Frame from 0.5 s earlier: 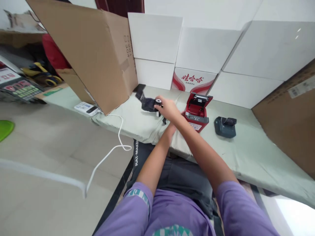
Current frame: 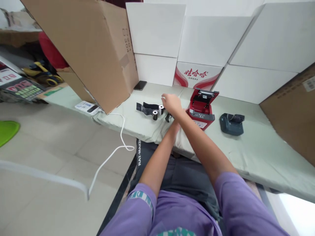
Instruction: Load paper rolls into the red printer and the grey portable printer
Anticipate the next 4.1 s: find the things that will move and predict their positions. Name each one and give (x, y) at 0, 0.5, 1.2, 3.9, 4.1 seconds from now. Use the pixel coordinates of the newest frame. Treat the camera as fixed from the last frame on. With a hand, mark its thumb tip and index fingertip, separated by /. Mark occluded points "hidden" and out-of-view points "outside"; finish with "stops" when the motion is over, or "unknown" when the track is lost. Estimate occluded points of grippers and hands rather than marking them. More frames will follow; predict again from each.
red printer: (201, 113) (201, 113) (201, 113) (228, 103) (227, 102)
black paper roll with white end: hidden (170, 95) (203, 108) hidden hidden
right hand: (160, 99)/(161, 99) (172, 97)/(170, 92) (205, 111)/(203, 107) (238, 92)/(233, 95) (245, 102)/(239, 104)

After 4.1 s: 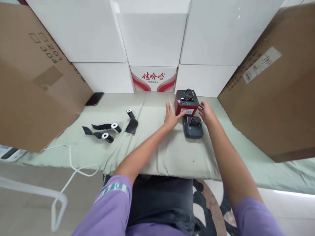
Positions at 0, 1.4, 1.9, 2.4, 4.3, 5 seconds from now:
grey portable printer: (193, 127) (161, 130) (160, 129) (162, 129) (160, 130) (160, 123)
thin black paper roll: hidden hidden hidden hidden (146, 105) (122, 117)
left hand: (187, 114)/(173, 101) (166, 141)/(152, 119) (165, 139)/(156, 122) (166, 140)/(157, 122) (165, 138)/(155, 122) (158, 135)/(159, 124)

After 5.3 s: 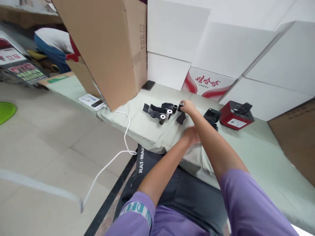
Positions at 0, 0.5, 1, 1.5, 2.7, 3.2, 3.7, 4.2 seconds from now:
grey portable printer: (212, 120) (209, 128) (210, 127) (210, 128) (209, 126) (208, 126) (208, 125) (209, 131)
black paper roll with wide tail: (182, 106) (235, 109) (215, 121) (216, 121) (211, 121) (210, 121) (209, 122) hidden
left hand: (204, 135)/(205, 129) (210, 138)/(204, 123) (207, 129)/(205, 115) (201, 128)/(210, 123) (210, 138)/(215, 136) (210, 137)/(215, 137) (210, 138)/(216, 137) (213, 133)/(214, 128)
right hand: (182, 108)/(180, 104) (235, 112)/(234, 111) (219, 121)/(218, 118) (221, 120)/(220, 118) (213, 122)/(211, 119) (211, 123)/(210, 118) (214, 119)/(216, 114) (219, 121)/(218, 117)

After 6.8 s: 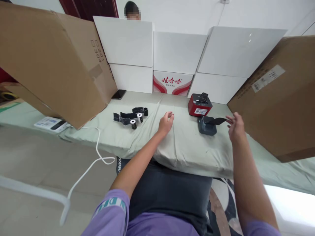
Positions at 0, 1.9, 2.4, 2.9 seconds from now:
red printer: (200, 106) (177, 115) stops
left hand: (174, 115)/(174, 112) (169, 112)/(170, 106) stops
right hand: (235, 109)/(228, 111) (175, 123)/(184, 114) stops

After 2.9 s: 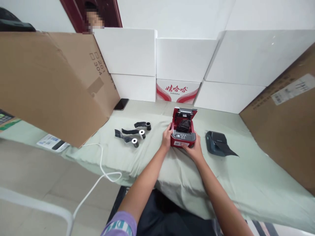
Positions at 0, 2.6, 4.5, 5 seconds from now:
white paper roll with dark tail: (142, 134) (142, 134) (142, 134) (143, 121)
black paper roll with white end: (184, 126) (142, 124) hidden (147, 131)
right hand: (181, 143)/(192, 130) (140, 122)/(143, 124) (142, 136)/(140, 132) (143, 122)/(141, 115)

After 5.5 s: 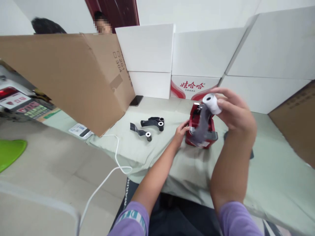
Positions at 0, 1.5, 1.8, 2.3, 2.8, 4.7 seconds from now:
red printer: (202, 130) (202, 129) (202, 131) (202, 132) (202, 131) (222, 117)
left hand: (190, 127)/(191, 120) (199, 138)/(202, 138) (200, 140)/(202, 135) (191, 130)/(194, 124) (190, 130)/(194, 126) (209, 131)/(200, 116)
right hand: (215, 98)/(205, 91) (212, 103)/(208, 106) (212, 120)/(210, 112) (210, 126)/(208, 112) (210, 127)/(208, 113) unknown

